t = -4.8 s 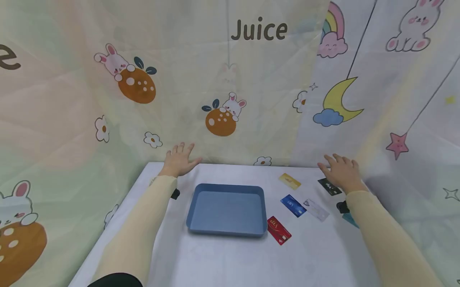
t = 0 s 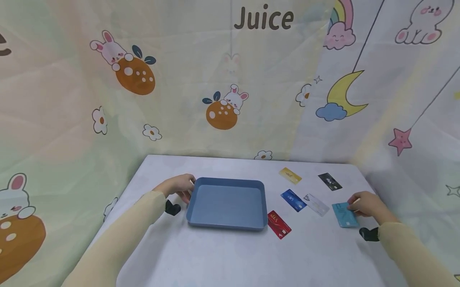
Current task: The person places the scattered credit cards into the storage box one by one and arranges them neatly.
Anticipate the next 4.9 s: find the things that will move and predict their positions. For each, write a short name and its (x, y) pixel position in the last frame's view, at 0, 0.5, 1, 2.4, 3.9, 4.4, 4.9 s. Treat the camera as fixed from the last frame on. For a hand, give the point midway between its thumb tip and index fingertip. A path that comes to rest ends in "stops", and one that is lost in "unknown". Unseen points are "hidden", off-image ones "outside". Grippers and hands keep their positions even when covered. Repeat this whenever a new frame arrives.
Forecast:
teal VIP card: (345, 215) (340, 206) (333, 201) (293, 191) (261, 197) (252, 199) (243, 200)
right hand: (353, 209) (352, 200) (346, 195) (303, 184) (270, 189) (260, 191) (251, 192)

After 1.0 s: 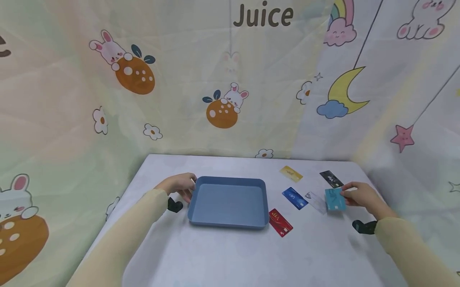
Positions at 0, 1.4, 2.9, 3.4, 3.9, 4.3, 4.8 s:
teal VIP card: (335, 199) (294, 189) (262, 196) (253, 197) (244, 198) (238, 201) (230, 205)
right hand: (347, 193) (304, 182) (271, 188) (261, 189) (252, 191) (246, 194) (238, 198)

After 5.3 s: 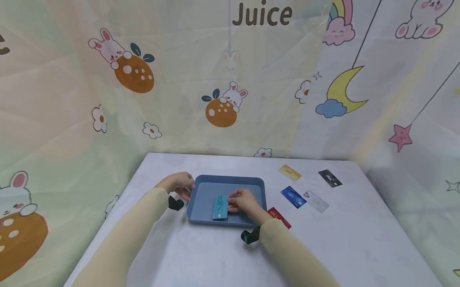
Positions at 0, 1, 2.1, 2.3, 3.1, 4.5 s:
teal VIP card: (221, 207) (208, 210) (200, 210) (200, 209) (201, 209) (204, 213)
right hand: (230, 200) (217, 204) (209, 207) (209, 208) (209, 206) (217, 219)

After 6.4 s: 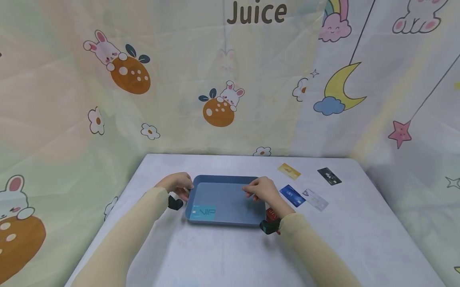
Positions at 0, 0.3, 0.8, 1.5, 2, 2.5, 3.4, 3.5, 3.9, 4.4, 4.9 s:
red VIP card: (273, 215) (273, 215) (273, 215) (273, 215) (273, 215) (276, 224) (276, 226) (277, 229) (282, 237) (269, 226) (255, 200)
right hand: (247, 192) (252, 190) (264, 192) (273, 200) (271, 208) (271, 214) (275, 216) (277, 219) (276, 227) (267, 213) (266, 194)

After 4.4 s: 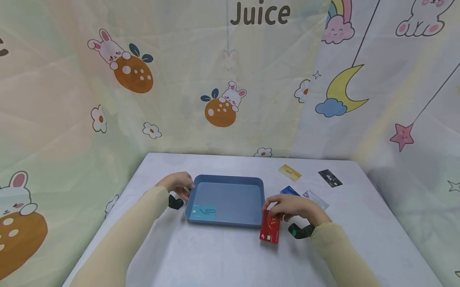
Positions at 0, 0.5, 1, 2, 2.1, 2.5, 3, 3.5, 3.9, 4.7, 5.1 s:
red VIP card: (270, 226) (256, 200) (245, 193) (229, 198) (227, 199) (217, 200) (214, 200) (211, 198) (207, 198) stops
right hand: (268, 213) (267, 194) (258, 188) (240, 193) (238, 194) (233, 197) (227, 205) (221, 205) (217, 208) (216, 208) (221, 202)

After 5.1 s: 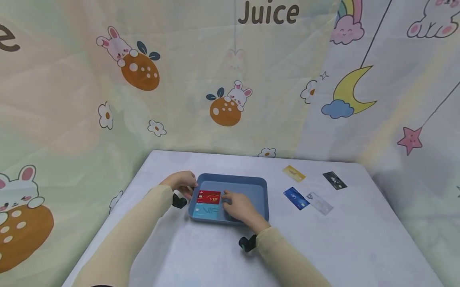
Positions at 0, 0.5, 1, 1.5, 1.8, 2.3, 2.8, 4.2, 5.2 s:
silver-white card: (319, 203) (319, 203) (319, 203) (319, 203) (319, 203) (313, 199) (313, 191) (284, 175) (233, 183)
right hand: (224, 202) (244, 188) (271, 181) (299, 190) (316, 197) (323, 203) (325, 193) (298, 180) (248, 187)

